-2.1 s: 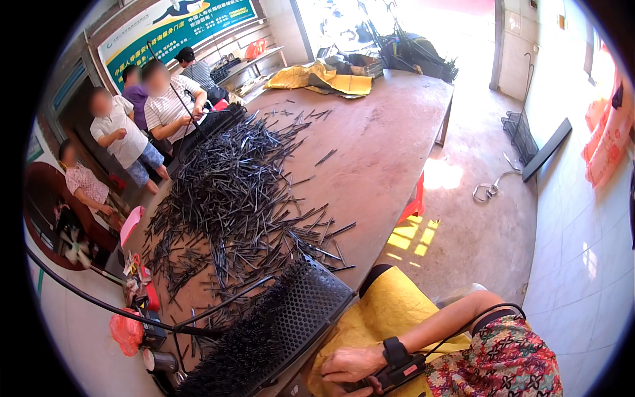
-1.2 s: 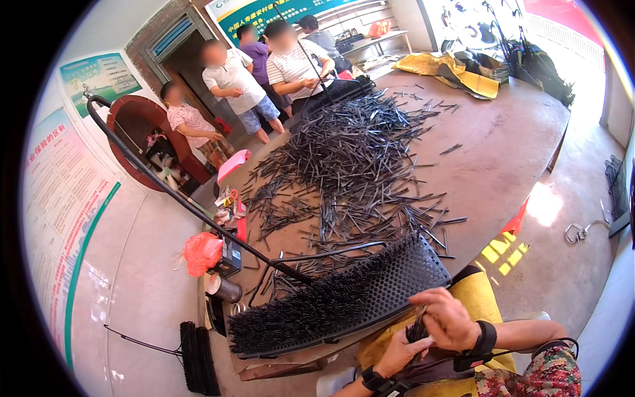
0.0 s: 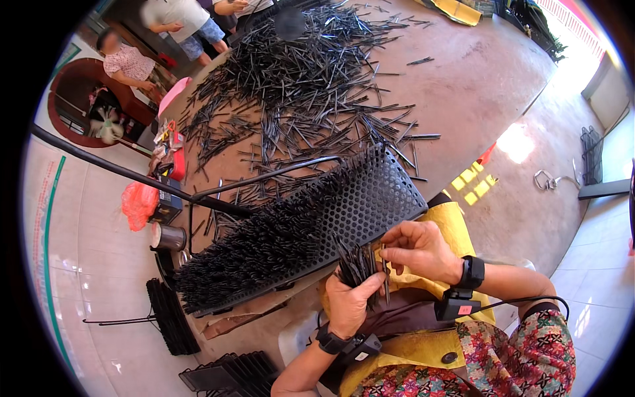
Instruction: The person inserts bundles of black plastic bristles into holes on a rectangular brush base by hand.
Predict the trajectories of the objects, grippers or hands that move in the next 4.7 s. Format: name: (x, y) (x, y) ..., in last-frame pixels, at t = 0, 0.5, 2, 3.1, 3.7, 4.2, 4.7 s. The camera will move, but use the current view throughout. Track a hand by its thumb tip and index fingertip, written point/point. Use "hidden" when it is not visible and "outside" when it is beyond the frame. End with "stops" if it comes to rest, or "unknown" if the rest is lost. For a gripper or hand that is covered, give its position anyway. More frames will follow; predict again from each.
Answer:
bundle of black plastic bristles: (358, 269) (355, 267) (338, 271) (340, 268) (339, 284) (338, 285) (331, 282)
left hand: (380, 274)/(378, 264) (373, 271)/(374, 264) (365, 271)/(358, 262) (361, 269)/(358, 261) (362, 286)/(361, 280) (361, 285)/(361, 281) (354, 281)/(352, 275)
right hand: (384, 253)/(382, 246) (359, 170)/(360, 158) (355, 191)/(356, 179) (390, 309)/(377, 292) (372, 248)/(370, 242) (338, 205)/(329, 195) (348, 260)/(344, 240)

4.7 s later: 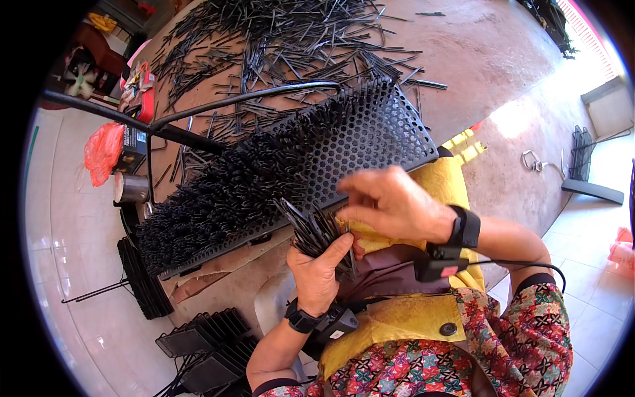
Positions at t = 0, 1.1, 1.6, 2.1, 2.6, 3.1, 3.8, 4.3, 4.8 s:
bundle of black plastic bristles: (319, 235) (318, 238) (321, 237) (332, 241) (324, 237) (324, 238) (336, 241) (329, 239) (326, 239)
black plastic bristle: hidden (341, 222) (353, 225) (366, 229) hidden hidden hidden hidden hidden
black plastic bristle: hidden hidden hidden hidden (350, 222) (349, 221) (372, 234) hidden hidden
left hand: (349, 236)/(346, 228) (346, 237)/(340, 226) (351, 239)/(345, 227) (358, 244)/(355, 233) (351, 237)/(348, 229) (351, 239)/(347, 227) (363, 245)/(361, 235) (355, 243)/(351, 233) (353, 242)/(350, 232)
right hand: (345, 209)/(340, 183) (326, 130)/(322, 107) (337, 212)/(330, 184) (368, 202)/(361, 190) (330, 127)/(331, 112) (333, 182)/(324, 152) (373, 207)/(375, 195) (346, 131)/(339, 115) (326, 175)/(314, 155)

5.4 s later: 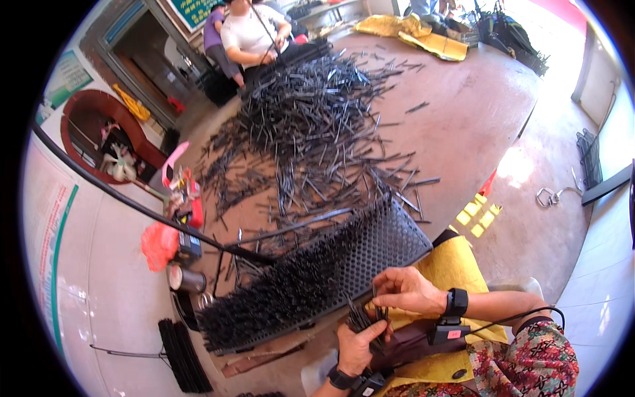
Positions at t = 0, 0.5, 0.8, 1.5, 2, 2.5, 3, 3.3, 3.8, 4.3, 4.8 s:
bundle of black plastic bristles: (362, 321) (366, 323) (371, 317) (365, 320) (361, 323) (362, 321) (359, 323) (359, 322) (353, 323) (362, 327) (385, 357)
black plastic bristle: hidden hidden hidden hidden hidden hidden hidden hidden (369, 302) (383, 308) hidden
left hand: (383, 322)/(382, 317) (377, 327)/(375, 318) (387, 320)/(384, 311) (382, 318)/(382, 317) (380, 319)/(379, 318) (380, 319)/(380, 318) (377, 318)/(377, 315) (375, 316)/(376, 316) (366, 319)/(367, 310) (378, 320)/(381, 316) (401, 359)/(404, 354)
right hand: (376, 304)/(373, 288) (382, 315)/(383, 309) (385, 309)/(380, 299) (399, 232)/(403, 223) (364, 244)/(356, 236) (348, 246)/(352, 238) (381, 299)/(383, 296) (383, 308)/(385, 300) (392, 350)/(382, 335) (388, 287)/(385, 272) (360, 247)/(359, 237)

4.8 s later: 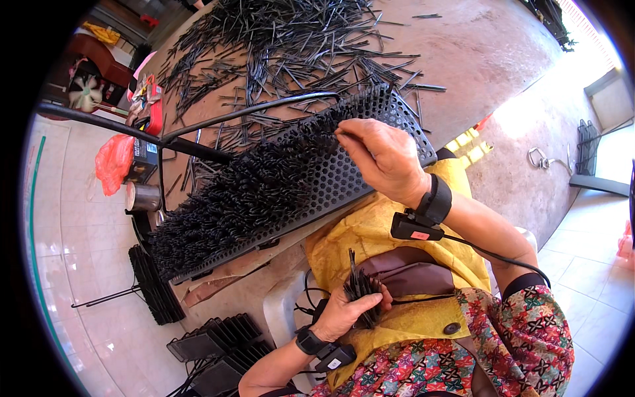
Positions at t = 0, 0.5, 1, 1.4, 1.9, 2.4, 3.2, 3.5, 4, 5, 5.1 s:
bundle of black plastic bristles: (361, 292) (337, 267) (338, 242) (337, 247) (324, 247) (327, 250) (344, 244) (346, 242) (346, 243) (351, 250) (356, 250)
left hand: (381, 296)/(384, 289) (359, 260)/(361, 255) (358, 238)/(358, 226) (358, 242)/(352, 232) (349, 239)/(342, 231) (355, 246)/(346, 236) (372, 251)/(361, 239) (373, 251)/(363, 238) (371, 251)/(363, 238) (369, 246)/(366, 243) (375, 249)/(368, 243)
right hand: (344, 142)/(344, 127) (341, 193)/(337, 174) (358, 132)/(362, 114) (340, 155)/(329, 135) (367, 170)/(372, 159) (336, 165)/(319, 146) (337, 202)/(333, 185) (327, 164)/(326, 140) (333, 193)/(330, 168) (335, 169)/(330, 156) (334, 177)/(328, 165)

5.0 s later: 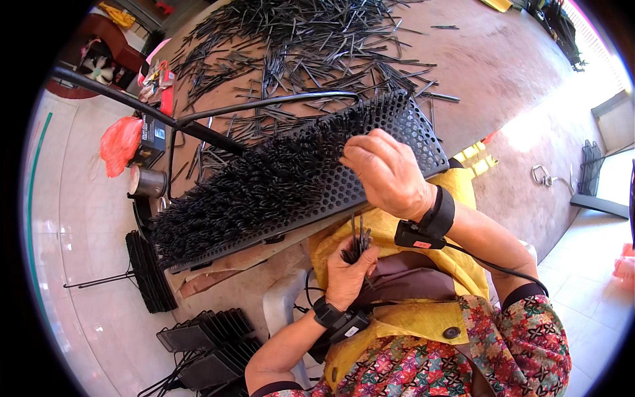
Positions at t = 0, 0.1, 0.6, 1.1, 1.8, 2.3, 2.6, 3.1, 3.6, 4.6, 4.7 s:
bundle of black plastic bristles: (357, 250) (361, 251) (355, 248) (351, 244) (369, 261) (374, 255) (370, 251) (347, 259) (343, 257) (359, 256) (359, 255)
black plastic bristle: hidden hidden hidden hidden hidden hidden (397, 218) (341, 158) (333, 160) hidden hidden
left hand: (375, 248)/(372, 245) (380, 251)/(373, 245) (377, 247)/(368, 245) (371, 242)/(365, 240) (386, 258)/(385, 253) (397, 258)/(392, 256) (390, 255)/(385, 247) (368, 258)/(368, 249) (364, 254)/(360, 245) (378, 270)/(378, 251) (378, 270)/(378, 249)
right hand: (352, 168)/(350, 154) (350, 176)/(346, 162) (332, 165)/(327, 156) (373, 275)/(376, 265) (397, 234)/(397, 233) (392, 240)/(388, 235) (414, 199)/(410, 195) (351, 156)/(355, 144) (342, 159)/(345, 149) (375, 250)/(372, 244) (376, 250)/(371, 246)

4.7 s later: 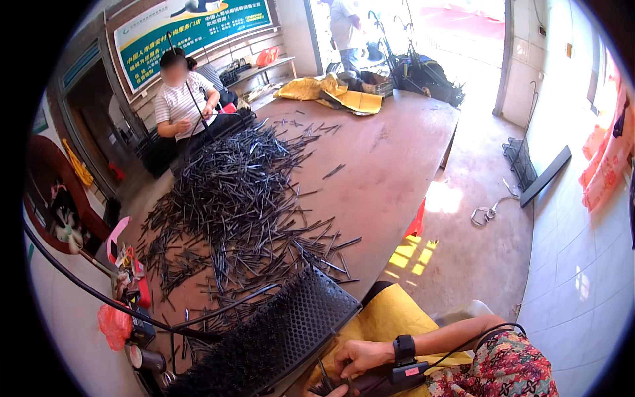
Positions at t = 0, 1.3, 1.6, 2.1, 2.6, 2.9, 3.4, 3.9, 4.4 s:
bundle of black plastic bristles: (330, 384) (322, 377) (331, 375) (332, 373) (321, 380) (328, 379) (359, 392) (321, 371) (318, 369)
left hand: (349, 388)/(343, 375) (331, 366)/(335, 370) (341, 365)/(343, 362) (350, 370)/(346, 365) (338, 375)/(330, 369) (346, 374)/(337, 364) (373, 392)/(375, 386) (336, 363)/(332, 358) (335, 363)/(330, 356)
right hand: (342, 376)/(338, 375) (375, 332)/(369, 323) (374, 386)/(360, 379) (312, 365)/(290, 349) (313, 363)/(310, 351) (338, 364)/(334, 362) (330, 294)/(327, 287) (292, 302)/(286, 297) (323, 343)/(321, 336)

